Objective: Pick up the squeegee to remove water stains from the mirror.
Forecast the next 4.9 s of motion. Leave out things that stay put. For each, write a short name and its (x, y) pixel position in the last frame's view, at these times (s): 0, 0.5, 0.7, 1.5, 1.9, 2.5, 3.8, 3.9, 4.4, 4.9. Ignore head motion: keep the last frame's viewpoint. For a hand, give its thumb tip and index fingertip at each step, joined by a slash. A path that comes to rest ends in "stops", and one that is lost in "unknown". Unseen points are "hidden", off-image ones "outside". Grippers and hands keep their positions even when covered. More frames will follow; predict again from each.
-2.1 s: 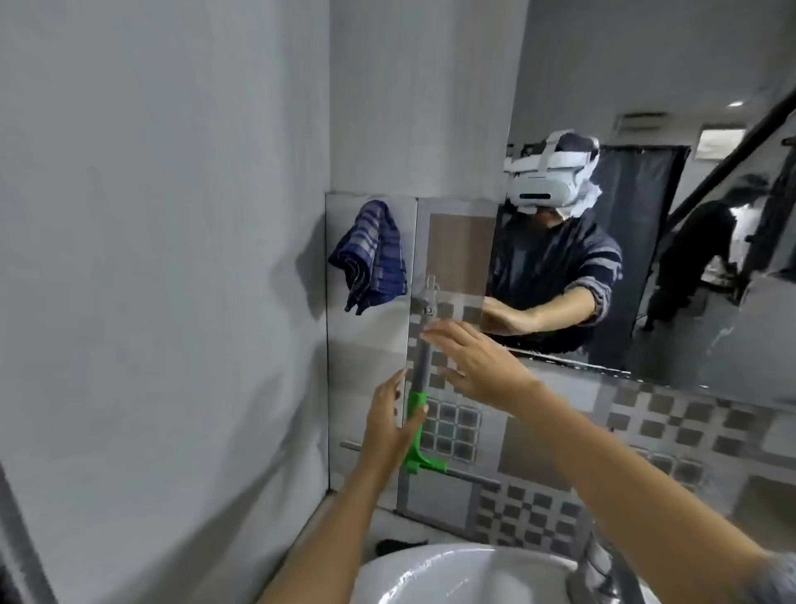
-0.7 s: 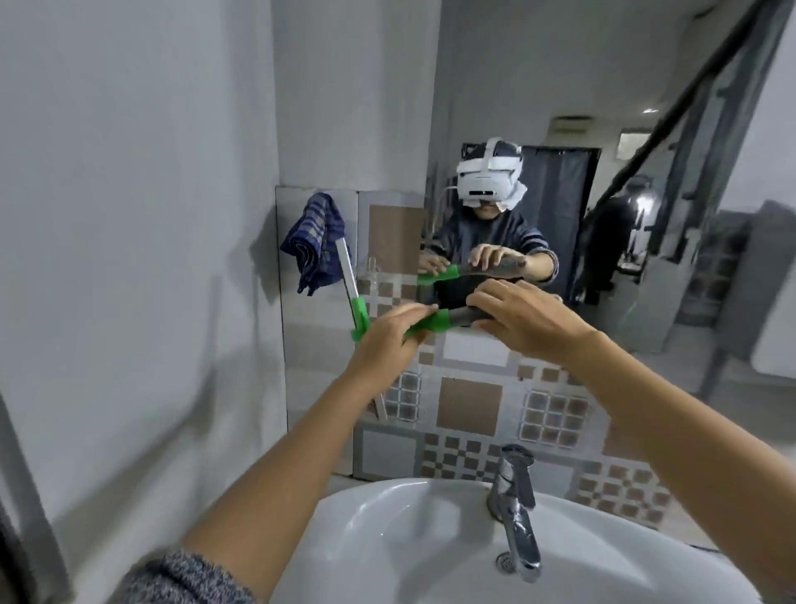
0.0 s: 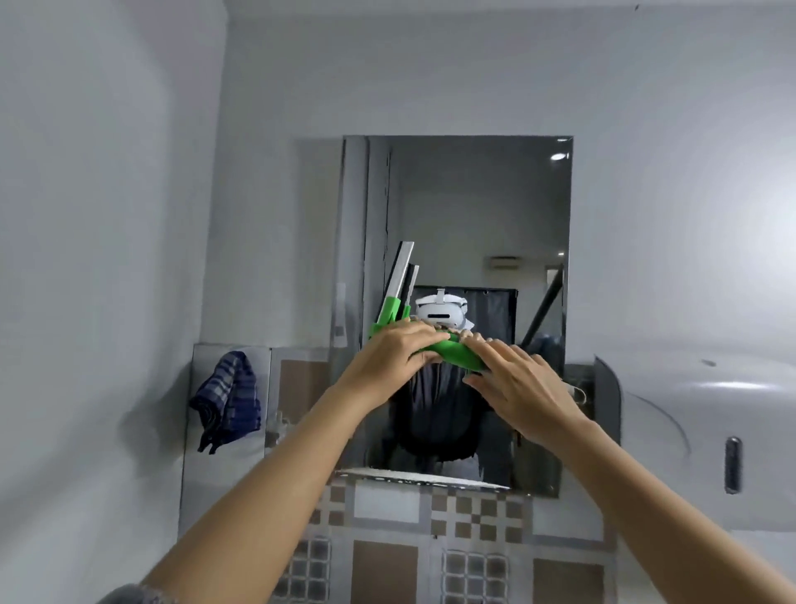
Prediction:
green and gray squeegee: (453, 352) (421, 211) (402, 193) (397, 199) (406, 200) (482, 207) (576, 245) (571, 249) (531, 277) (464, 292)
left hand: (431, 353)/(445, 325) (375, 263)/(337, 233) (372, 336)/(334, 316) (385, 366)/(346, 339) (385, 343)/(346, 310) (386, 342)/(347, 310) (388, 341)/(349, 310) (386, 344)/(349, 310) (386, 344)/(349, 310) (375, 359)/(347, 312)
right hand: (464, 373)/(462, 334) (441, 224)/(432, 197) (426, 203)/(415, 182) (422, 201)/(410, 186) (432, 202)/(417, 187) (511, 213)/(496, 193) (601, 267)/(592, 248) (593, 274)/(588, 256) (530, 296)/(540, 288) (453, 298)/(458, 314)

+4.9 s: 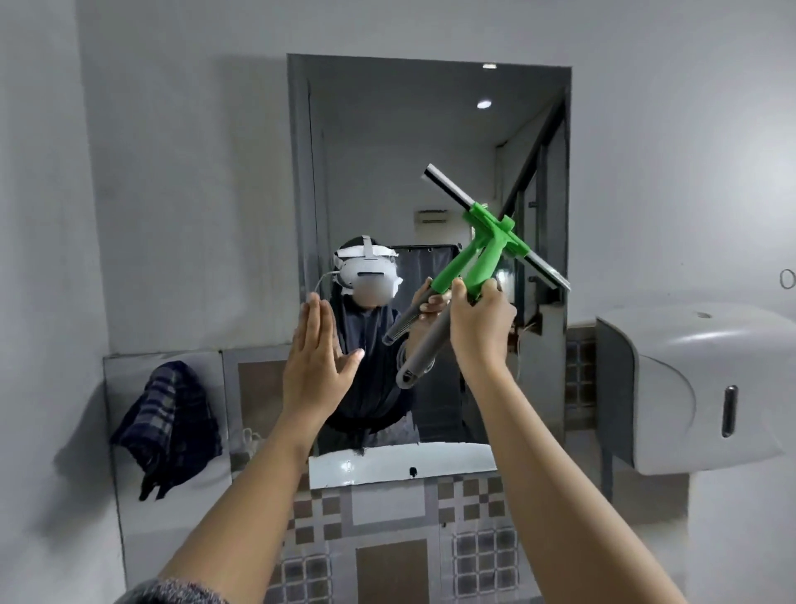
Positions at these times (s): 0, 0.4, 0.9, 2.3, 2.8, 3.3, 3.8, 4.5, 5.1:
green and gray squeegee: (483, 268) (427, 282) (390, 295) (452, 316) (525, 333) (521, 381) (438, 410) (377, 422) (398, 431)
left hand: (361, 353)/(321, 300) (341, 365)/(315, 310) (317, 366)/(313, 320) (361, 404)/(323, 368) (361, 401)/(320, 366) (353, 414)/(322, 368) (339, 419)/(318, 369) (327, 434)/(310, 389) (328, 447)/(304, 413)
right hand: (461, 275)/(465, 292) (408, 281)/(416, 300) (370, 302)/(381, 321) (474, 333)/(469, 298) (540, 356)/(538, 319) (514, 409)/(525, 390) (416, 412)/(415, 439) (354, 433)/(359, 451) (391, 466)/(414, 427)

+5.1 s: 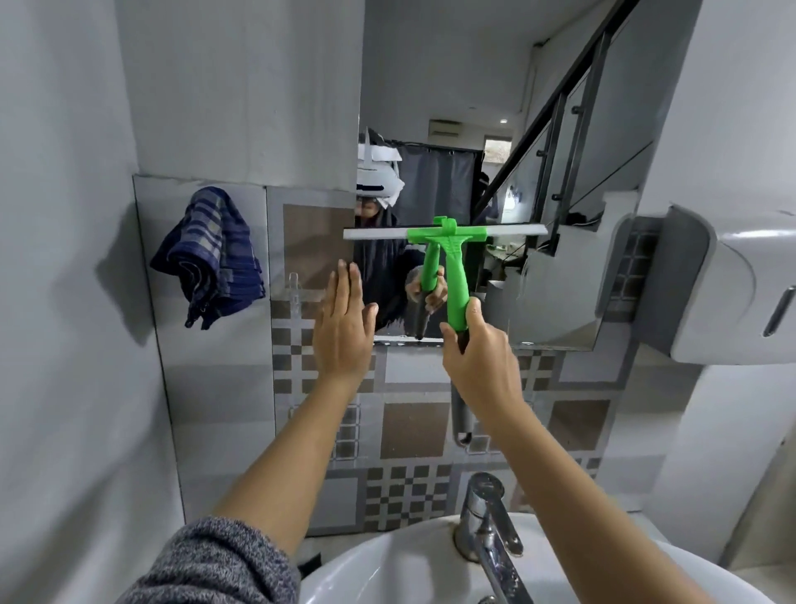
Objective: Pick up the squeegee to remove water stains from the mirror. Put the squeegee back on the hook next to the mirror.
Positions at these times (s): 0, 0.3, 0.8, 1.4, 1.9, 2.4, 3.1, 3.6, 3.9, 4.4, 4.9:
green and gray squeegee: (456, 290) (488, 281) (572, 296) (563, 349) (493, 367) (437, 384) (419, 404) (416, 420) (415, 428) (414, 397) (411, 353)
left hand: (374, 304)/(351, 268) (377, 308)/(352, 276) (384, 297)/(354, 267) (392, 274)/(367, 229) (378, 268)/(363, 219) (366, 259)/(362, 211) (363, 259)/(361, 212) (362, 260)/(359, 215) (359, 265)/(359, 221) (405, 358)/(414, 334) (375, 361)/(384, 326)
right hand: (448, 321)/(472, 290) (494, 317)/(507, 275) (577, 324)/(585, 286) (546, 373)/(558, 364) (471, 377)/(468, 396) (416, 399)/(416, 405) (399, 428)/(409, 420) (406, 451)/(428, 424) (405, 460)/(426, 434) (422, 424)/(435, 385) (433, 347)/(415, 310)

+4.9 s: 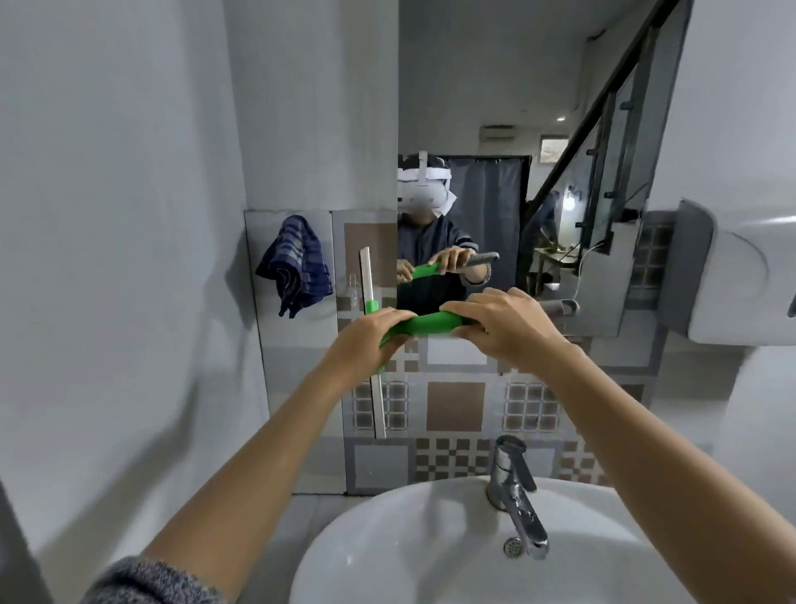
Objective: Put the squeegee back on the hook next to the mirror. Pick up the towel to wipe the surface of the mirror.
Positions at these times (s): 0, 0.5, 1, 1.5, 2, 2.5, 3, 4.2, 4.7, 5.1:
green and gray squeegee: (433, 324) (378, 333) (335, 381) (337, 403) (346, 398) (351, 395) (354, 381) stops
blue plaid towel: (296, 265) (296, 265) (296, 265) (296, 265) (296, 265) (296, 265) (296, 265) (301, 249) (364, 294) (453, 326)
left hand: (409, 333)/(415, 308) (378, 352)/(365, 339) (338, 394)/(341, 391) (349, 420)/(343, 401) (356, 416)/(350, 399) (351, 411)/(354, 404) (309, 365)/(306, 354) (291, 219)/(292, 204) (353, 251)/(352, 242) (453, 272)/(449, 264)
right hand: (450, 321)/(437, 294) (400, 320)/(417, 278) (342, 350)/(359, 321) (337, 380)/(356, 343) (344, 380)/(360, 344) (348, 379)/(362, 345) (357, 340)/(365, 319) (308, 214)/(302, 196) (373, 247)/(361, 225) (472, 279)/(461, 261)

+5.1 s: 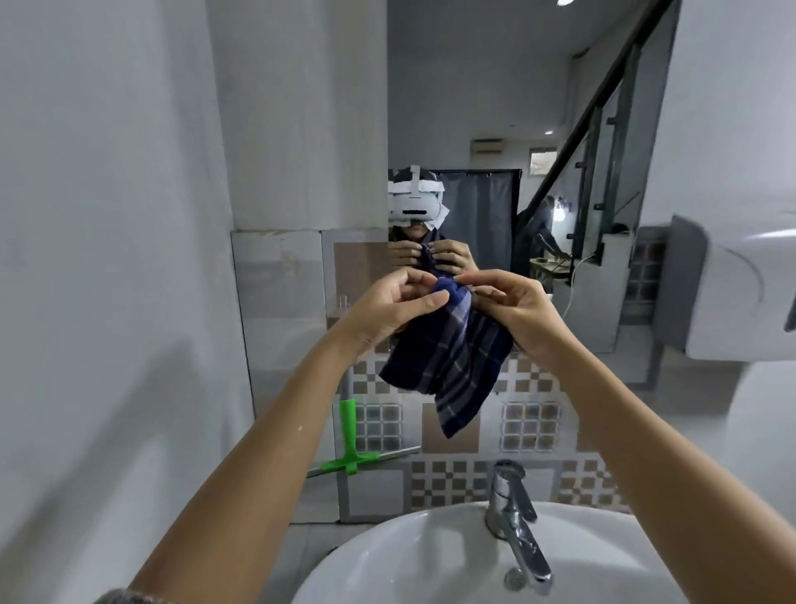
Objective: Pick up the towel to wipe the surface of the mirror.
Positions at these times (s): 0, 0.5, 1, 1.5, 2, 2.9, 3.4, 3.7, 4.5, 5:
blue plaid towel: (450, 351) (505, 348) (531, 359) (539, 374) (501, 332) (458, 57) (457, 71) (464, 56) (462, 60) (472, 35)
left hand: (449, 296)/(445, 288) (501, 283)/(493, 275) (512, 311)/(499, 292) (526, 316)/(527, 302) (511, 271)/(515, 263) outside (432, 1)/outside (432, 7)/outside (439, 43)/outside (416, 78)/(405, 34)
right hand: (468, 303)/(457, 284) (531, 316)/(516, 308) (542, 308)/(527, 301) (569, 343)/(558, 322) (515, 314)/(532, 274) (470, 17)/outside (471, 8)/outside outside (456, 50)/(473, 17) (459, 29)/outside

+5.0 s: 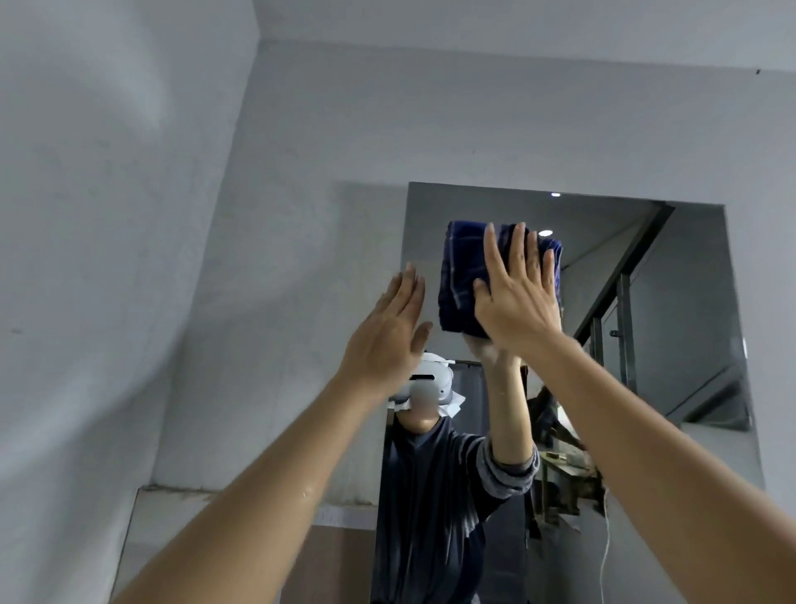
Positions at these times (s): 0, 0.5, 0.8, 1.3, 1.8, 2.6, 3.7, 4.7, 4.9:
blue plaid towel: (495, 279) (465, 237) (479, 245) (615, 254) (680, 298) (451, 314) (665, 451) (597, 491) (690, 518)
left hand: (429, 317)/(419, 272) (425, 339)/(412, 292) (424, 335)/(412, 292) (429, 340)/(409, 298) (445, 368)/(418, 317) (418, 436)/(396, 382) (428, 484)/(400, 425) (414, 565)/(370, 500) (422, 573)/(376, 500)
right hand: (482, 273)/(495, 217) (422, 231)/(443, 186) (439, 243)/(449, 195) (577, 247)/(597, 204) (653, 274)/(698, 249) (416, 313)/(429, 266) (632, 421)/(680, 397) (568, 496)/(573, 434) (661, 524)/(678, 465)

